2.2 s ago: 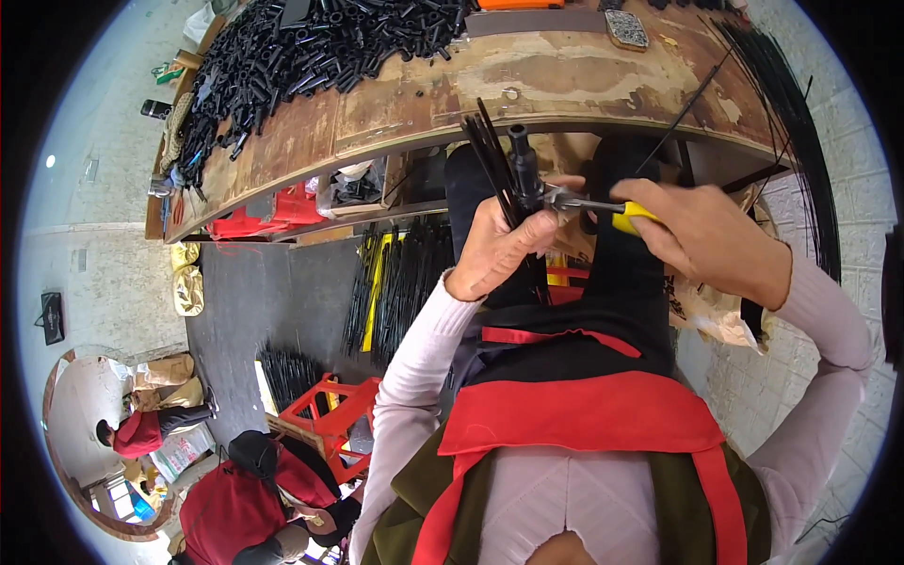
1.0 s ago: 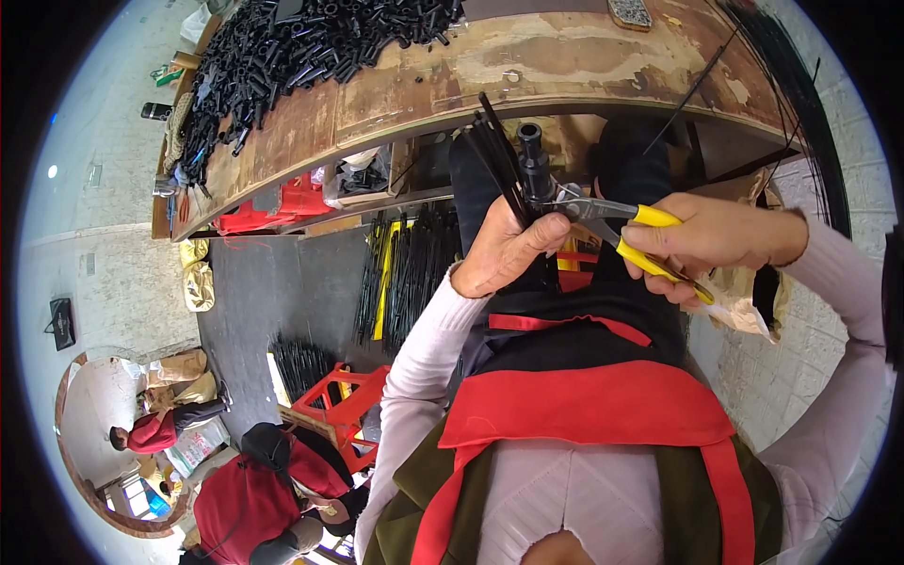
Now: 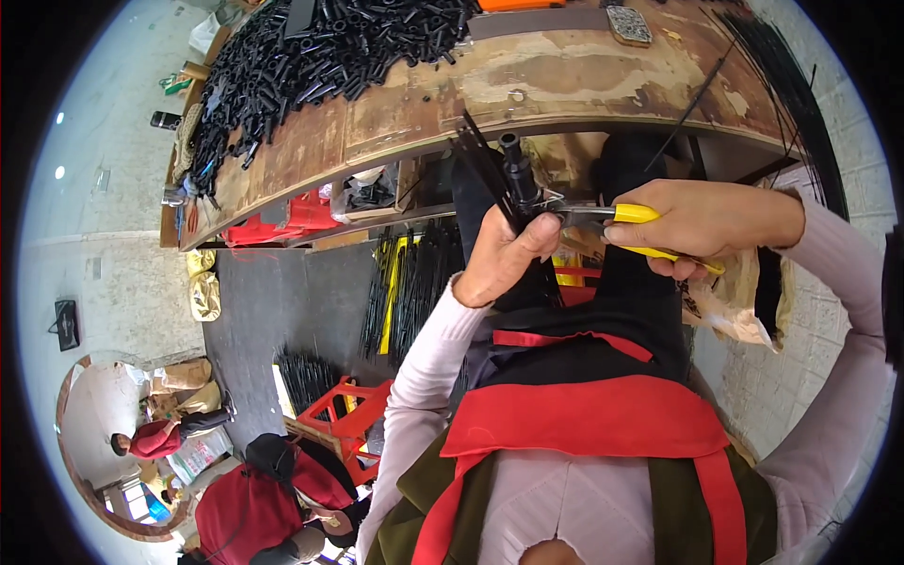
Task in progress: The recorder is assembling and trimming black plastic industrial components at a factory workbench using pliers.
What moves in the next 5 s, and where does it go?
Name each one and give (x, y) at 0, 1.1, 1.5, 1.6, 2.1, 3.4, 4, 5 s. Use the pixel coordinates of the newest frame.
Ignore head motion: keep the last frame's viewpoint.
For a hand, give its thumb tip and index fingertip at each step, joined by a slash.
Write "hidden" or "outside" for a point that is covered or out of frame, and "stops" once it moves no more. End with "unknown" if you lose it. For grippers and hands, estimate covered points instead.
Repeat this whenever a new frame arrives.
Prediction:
yellow-handled pliers: (610, 220) (599, 206) (612, 191) (616, 191) (610, 194) (610, 194) (606, 202) (623, 237)
black umbrella rib assembly: (514, 195) (498, 183) (513, 185) (518, 185) (513, 193) (513, 184) (499, 187) (523, 206)
left hand: (550, 212)/(556, 225) (539, 188)/(534, 190) (556, 201)/(550, 211) (561, 204)/(558, 214) (561, 212)/(554, 211) (552, 202)/(541, 213) (537, 203)/(525, 207) (577, 235)/(580, 197)
right hand: (614, 236)/(639, 247) (616, 224)/(589, 184) (643, 200)/(601, 151) (645, 199)/(603, 150) (642, 194)/(594, 151) (628, 234)/(608, 185) (637, 244)/(605, 204) (656, 270)/(627, 227)

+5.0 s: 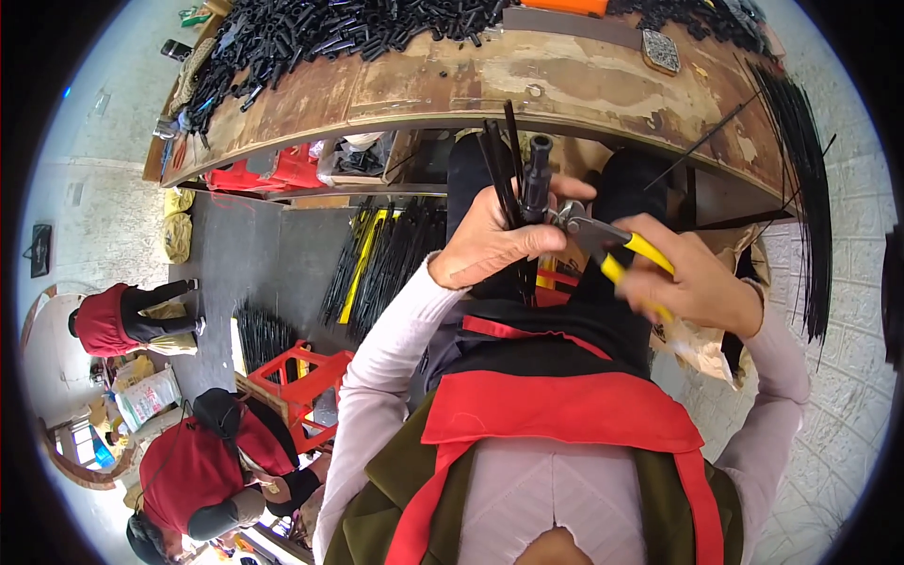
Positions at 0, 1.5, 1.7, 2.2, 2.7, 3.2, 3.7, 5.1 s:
yellow-handled pliers: (613, 249) (646, 159) (674, 58) (671, 38) (670, 58) (636, 181) (619, 203) (600, 258)
black umbrella rib assembly: (523, 198) (497, 180) (526, 174) (517, 163) (509, 181) (507, 202) (524, 210) (521, 210)
left hand: (573, 236)/(579, 201) (545, 214)/(548, 167) (571, 204)/(576, 172) (564, 185)/(568, 172) (554, 198)/(561, 186) (514, 211)/(555, 177) (524, 218)/(572, 180) (508, 200)/(556, 224)
right hand: (638, 287)/(618, 240) (658, 170)/(659, 149) (677, 78)/(681, 68) (668, 53)/(674, 55) (650, 73)/(640, 80) (583, 208)/(584, 196) (573, 221)/(564, 217) (604, 270)/(586, 244)

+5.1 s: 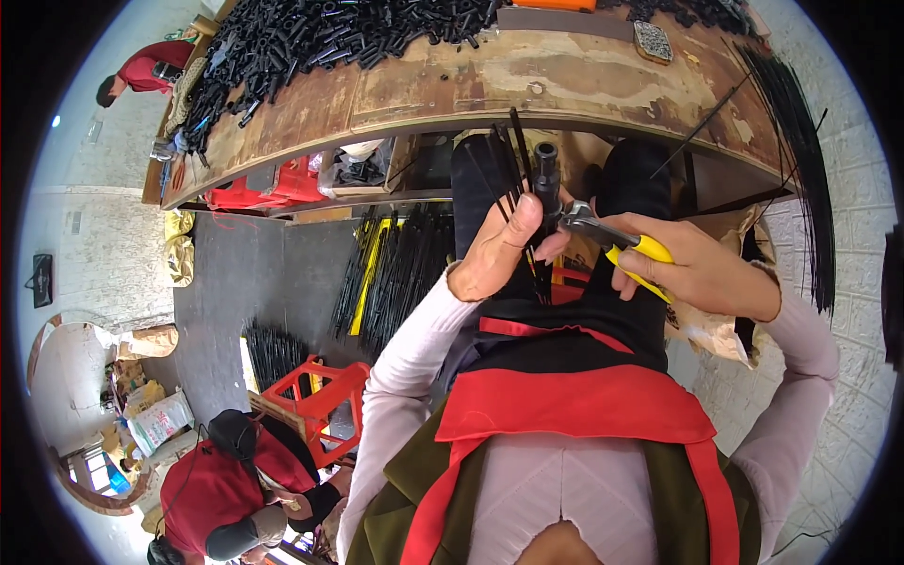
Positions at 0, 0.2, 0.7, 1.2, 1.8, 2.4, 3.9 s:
yellow-handled pliers: (619, 244) (618, 242) (631, 222) (611, 93) (630, 82) stops
black umbrella rib assembly: (535, 205) (532, 207) (537, 194) (408, 135) (465, 182) (607, 252) (587, 242)
left hand: (524, 195)/(569, 216) (524, 199)/(568, 212) (530, 190)/(579, 204) (386, 120)/(429, 121) (299, 147)/(332, 128) (572, 231)/(583, 219) (590, 238)/(596, 226)
right hand: (620, 257)/(599, 234) (619, 260)/(614, 262) (644, 252)/(627, 229) (613, 122)/(620, 92) (652, 281)/(644, 206) (616, 269)/(630, 224) (603, 259)/(617, 233)

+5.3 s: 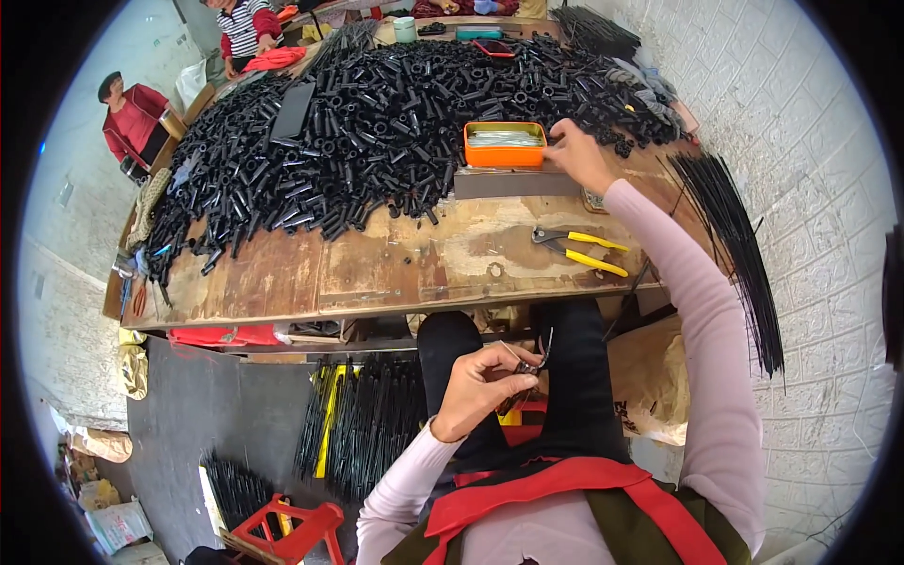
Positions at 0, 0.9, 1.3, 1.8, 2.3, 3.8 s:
black umbrella rib assembly: (523, 384) (557, 413) (558, 413) (558, 415) (578, 422) (582, 405)
round black plastic cap: hidden (577, 359) (587, 361) (587, 366) (609, 377) (594, 349)
left hand: (529, 382)/(513, 377) (575, 399)/(579, 354) (576, 400)/(579, 356) (578, 393)/(580, 368) (599, 406)/(601, 384) (591, 372)/(577, 358)
right hand: (540, 150)/(552, 139) (591, 361)/(580, 348) (600, 352)/(588, 347) (598, 364)/(593, 356) (612, 393)/(620, 377) (599, 367)/(611, 303)

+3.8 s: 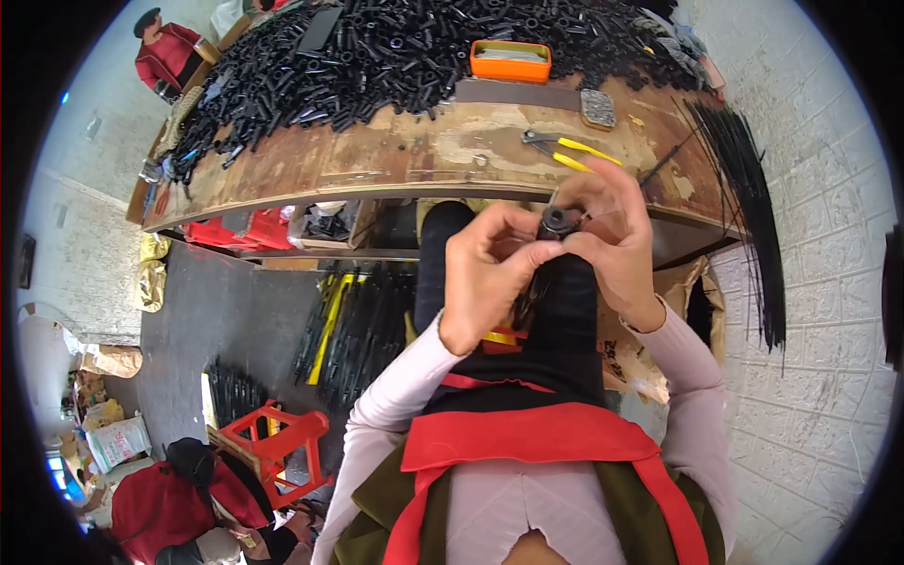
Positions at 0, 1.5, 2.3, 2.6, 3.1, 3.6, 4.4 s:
yellow-handled pliers: (565, 150) (565, 150) (564, 153) (588, 145) (544, 262) (562, 348) (569, 311)
black umbrella rib assembly: (540, 280) (465, 258) (466, 222) (442, 226) (465, 287) (475, 327) (488, 292)
round black plastic cap: (557, 220) (442, 181) (453, 170) (434, 199) (461, 254) (480, 311) (487, 276)
left hand: (552, 246)/(538, 228) (459, 189)/(459, 166) (465, 177)/(473, 173) (465, 209)/(468, 197) (491, 271)/(502, 226) (506, 341)/(524, 292) (516, 309)/(538, 269)
right hand: (560, 241)/(577, 177) (461, 257)/(465, 251) (583, 169)/(587, 141) (590, 154)/(590, 160) (567, 268)/(533, 216) (564, 374)/(553, 347) (592, 344)/(581, 304)

